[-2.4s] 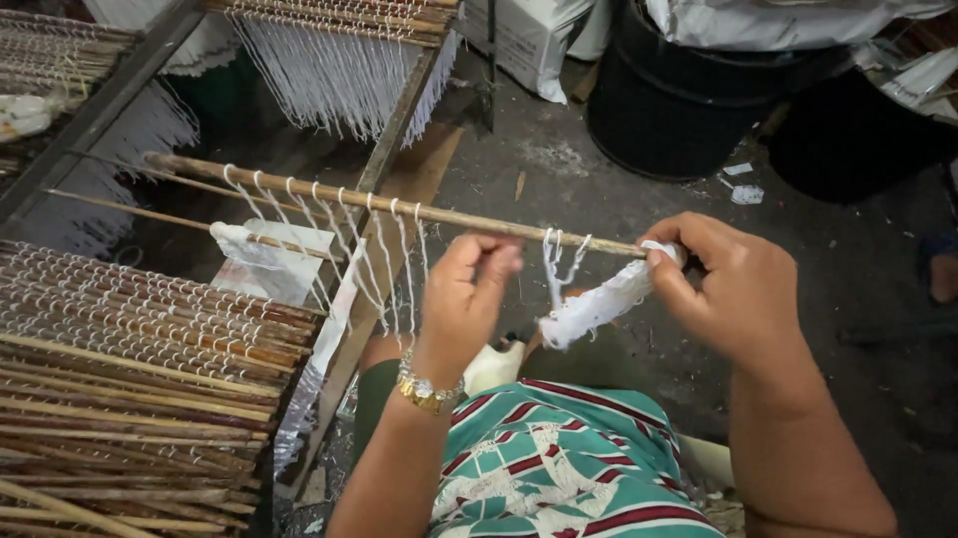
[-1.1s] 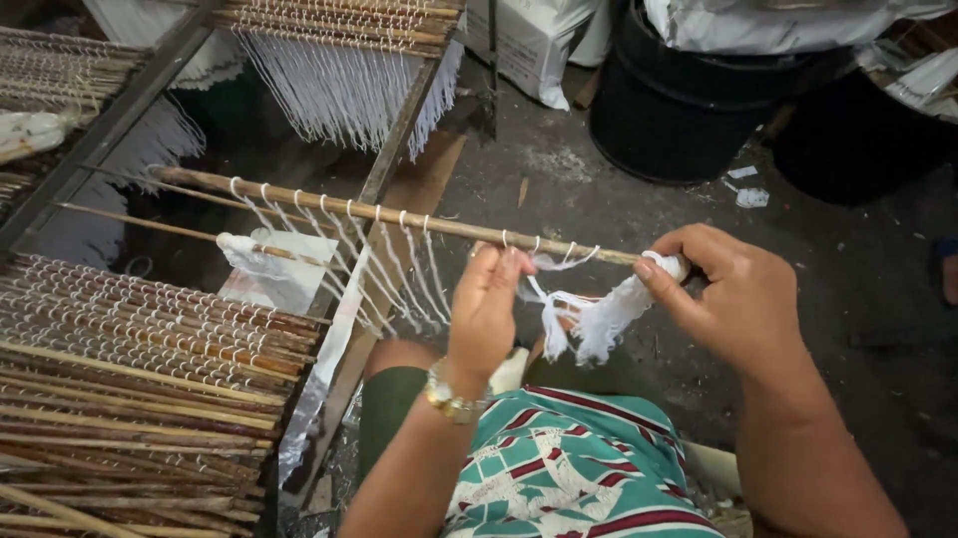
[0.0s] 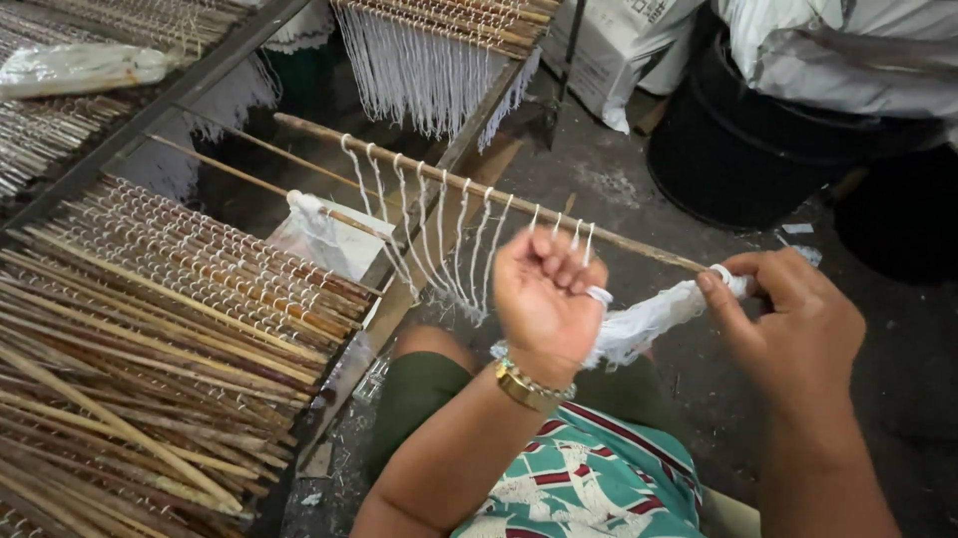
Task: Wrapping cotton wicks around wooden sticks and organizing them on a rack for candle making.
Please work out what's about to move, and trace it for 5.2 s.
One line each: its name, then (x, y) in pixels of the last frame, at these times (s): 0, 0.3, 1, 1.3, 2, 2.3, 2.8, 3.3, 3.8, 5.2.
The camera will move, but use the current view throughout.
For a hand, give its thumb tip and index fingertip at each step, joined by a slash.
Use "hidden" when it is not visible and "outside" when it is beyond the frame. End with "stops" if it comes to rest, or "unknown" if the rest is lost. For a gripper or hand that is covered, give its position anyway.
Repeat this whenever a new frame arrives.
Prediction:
wooden stick with hanging wicks: (501, 199) (549, 184) (609, 149) (607, 163) (511, 166) (497, 185) (463, 147) (461, 163) (463, 151) (446, 181)
bundle of white cotton wicks: (659, 314) (680, 307) (752, 293) (742, 308) (687, 319) (688, 333) (685, 330) (679, 329) (669, 320) (690, 337)
left hand: (539, 240)/(540, 264) (528, 231)/(541, 261) (570, 185)/(597, 125) (590, 190)/(613, 131) (697, 255)/(714, 250) (706, 302)/(706, 293) (693, 309)/(687, 292) (693, 309)/(685, 293) (631, 262)/(649, 260) (633, 287)/(612, 276)
right hand: (704, 277)/(722, 278) (746, 248)/(768, 239) (827, 219)/(846, 223) (814, 233)/(837, 227) (756, 283)/(744, 268) (770, 277)/(746, 270) (723, 287)/(731, 278) (710, 292)/(720, 272) (717, 282)/(723, 274) (733, 297)/(735, 280)

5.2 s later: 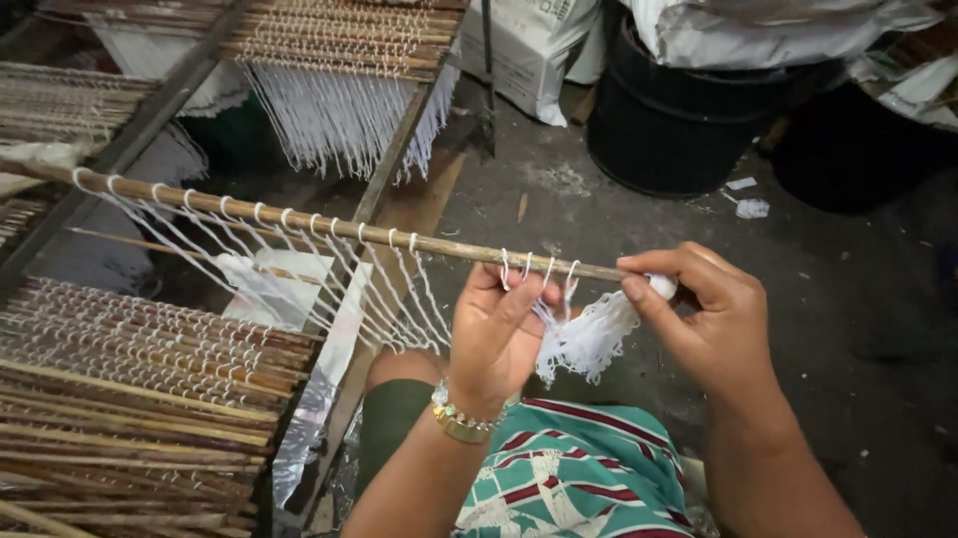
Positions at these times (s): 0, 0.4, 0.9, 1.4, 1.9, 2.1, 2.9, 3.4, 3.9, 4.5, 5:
wooden stick with hanging wicks: (329, 227) (362, 212) (395, 220) (453, 129) (441, 185) (422, 178) (317, 167) (300, 197) (305, 192) (303, 253) (370, 263)
bundle of white cotton wicks: (596, 326) (564, 325) (564, 312) (624, 264) (602, 317) (609, 305) (570, 315) (553, 323) (548, 317) (622, 282) (594, 386)
left hand: (536, 289)/(515, 283) (438, 253)/(452, 264) (441, 258)/(460, 284) (465, 331)/(477, 327) (537, 260)/(550, 205) (539, 268)/(544, 270) (575, 279)/(574, 267) (563, 280)/(568, 276) (534, 275)/(547, 271) (370, 254)/(385, 252) (340, 257)/(352, 260)
right hand: (626, 280)/(624, 263) (606, 274)/(606, 271) (625, 252)/(633, 250) (690, 174)/(703, 176) (654, 231)/(668, 236) (651, 237)/(658, 231) (634, 240)/(612, 231) (610, 261)/(595, 248) (606, 269)/(595, 250) (789, 246)/(772, 226) (545, 389)/(547, 390)

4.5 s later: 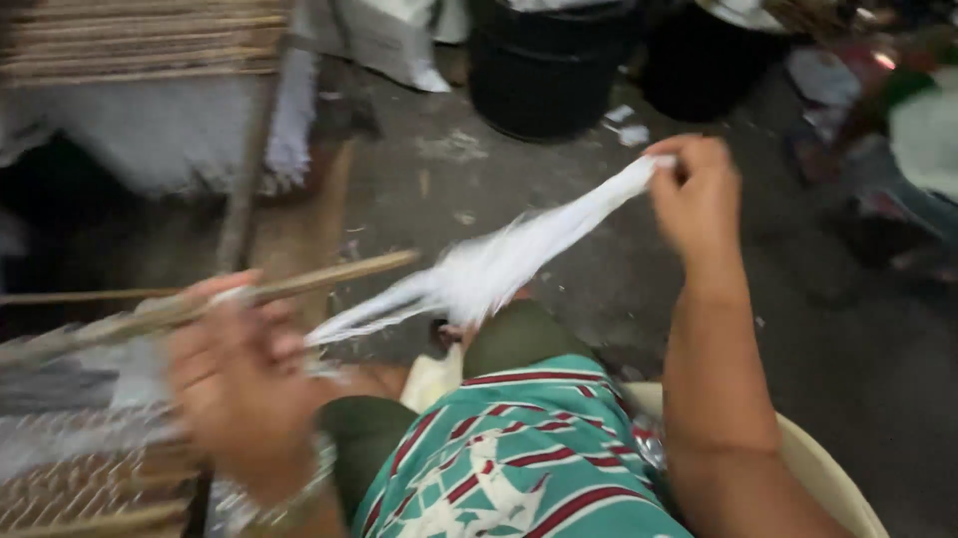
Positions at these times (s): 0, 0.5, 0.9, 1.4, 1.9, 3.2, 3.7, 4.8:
wooden stick with hanging wicks: (135, 320) (228, 310) (263, 291) (170, 280) (64, 262) outside hidden (105, 99)
bundle of white cotton wicks: (524, 247) (528, 350) (528, 350) (528, 350) (528, 350) (528, 350) (528, 350) hidden
left hand: (228, 296)/(249, 287) (171, 319)/(195, 315) (339, 283)/(356, 270) (443, 289)/(457, 270) (443, 286)/(451, 283) (318, 281)/(365, 309) (378, 374)/(400, 377) (376, 380)/(399, 371)
right hand: (667, 171)/(648, 155) (487, 363)/(490, 363) (467, 245)/(437, 238) (444, 279)/(455, 242) (456, 256)/(456, 235) (426, 178)/(399, 183) outside (241, 94)/(226, 86)

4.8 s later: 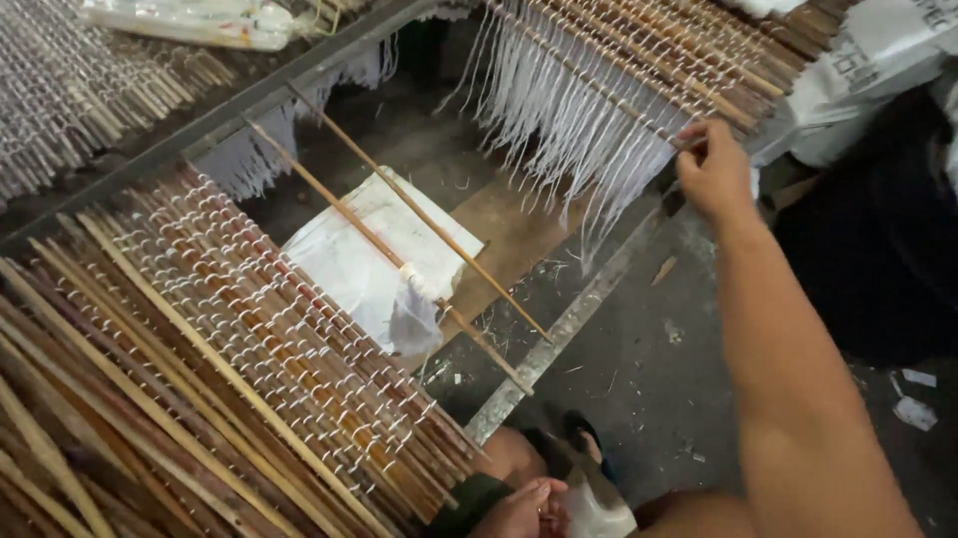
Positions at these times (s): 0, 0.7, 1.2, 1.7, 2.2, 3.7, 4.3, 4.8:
wooden stick with hanging wicks: (587, 78) (617, 76) (614, 76) (613, 130) (613, 130) hidden hidden hidden
thin wooden stick: (419, 212) (419, 212) (419, 212) (419, 212) (404, 217) outside outside outside
left hand: (543, 479)/(564, 488) (542, 488)/(564, 495) (538, 487)/(560, 494) outside/(594, 536) (579, 513)/(581, 518) outside outside/(666, 533) outside
right hand: (690, 156)/(684, 138) (688, 141)/(680, 131) (664, 137)/(669, 129) (348, 526)/(325, 499) (455, 393)/(450, 374) outside outside outside

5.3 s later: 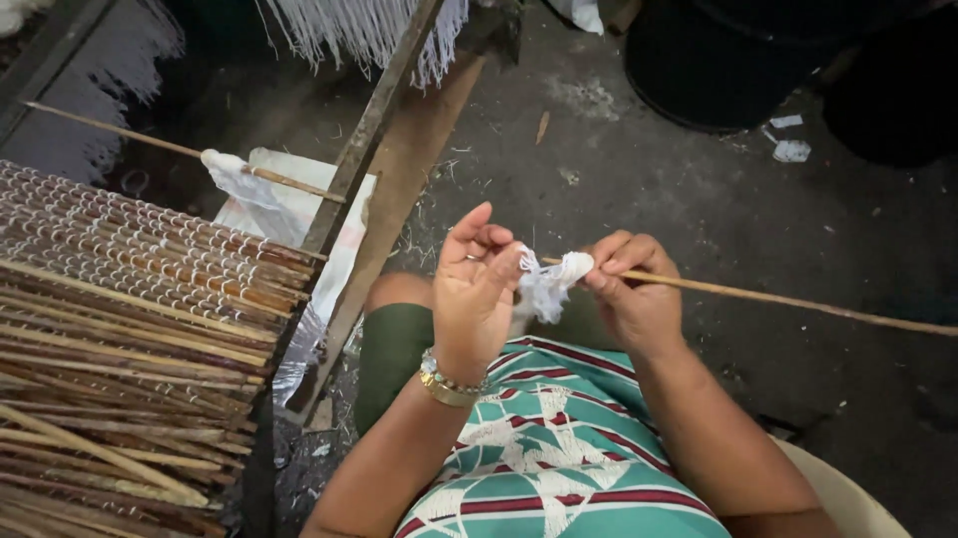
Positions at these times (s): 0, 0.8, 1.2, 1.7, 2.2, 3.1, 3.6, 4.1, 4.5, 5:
bundle of white cotton wicks: (551, 284) (543, 290) (541, 291) (546, 295) (542, 304) (507, 310) (568, 259) (545, 289) stops
thin wooden stick: (763, 296) (755, 328) (749, 327) (749, 334) (743, 305) (391, 210) (512, 212) (464, 227) (463, 216) (472, 221)
left hand: (516, 253)/(487, 211) (534, 267)/(499, 222) (513, 260)/(482, 220) (525, 268)/(495, 225) (556, 281)/(525, 237) (303, 173)/(312, 149) (461, 214)/(459, 179) (549, 265)/(555, 256) (466, 226)/(486, 214) (506, 232)/(526, 240)
right hand: (585, 272)/(611, 273) (572, 277)/(599, 282) (575, 279)/(601, 284) (573, 285)/(600, 291) (564, 281)/(589, 281) (652, 256)/(629, 249) (598, 211)/(590, 199) (593, 231)/(572, 223) (575, 237)/(580, 227) (561, 239)/(582, 235)

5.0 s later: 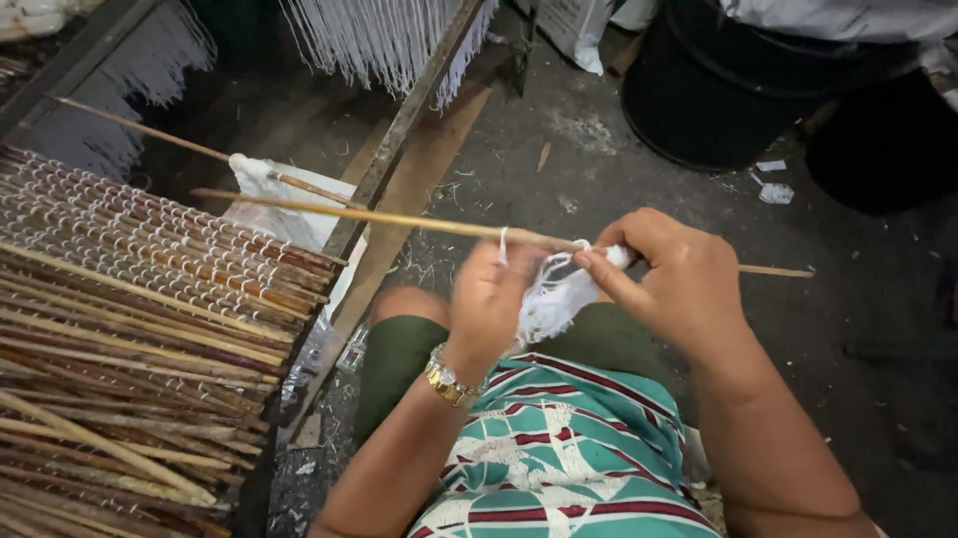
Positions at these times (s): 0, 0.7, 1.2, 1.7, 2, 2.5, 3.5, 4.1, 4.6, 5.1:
bundle of white cotton wicks: (561, 296) (574, 283) (578, 303) (562, 289) (591, 289) (564, 290) (637, 243) (703, 199) (697, 222) (630, 281)
thin wooden stick: (501, 233) (501, 226) (512, 226) (503, 228) (550, 233) (504, 213) (614, 122) (649, 87) (673, 89) (589, 204)
left hand: (532, 246)/(548, 255) (563, 269)/(566, 261) (570, 261)/(562, 246) (551, 261)/(558, 258) (514, 254)/(522, 249) (478, 226)/(501, 251) (367, 222)/(402, 252) (396, 257)/(419, 284) (461, 268)/(478, 271) (622, 241)/(640, 238)
right hand: (583, 255)/(601, 252) (596, 229)/(598, 247) (590, 235)/(593, 237) (595, 250)/(603, 239) (612, 245)/(618, 240) (593, 240)/(595, 240) (723, 152)/(731, 150) (768, 104)/(775, 108) (781, 119)/(789, 113) (685, 238)/(684, 231)

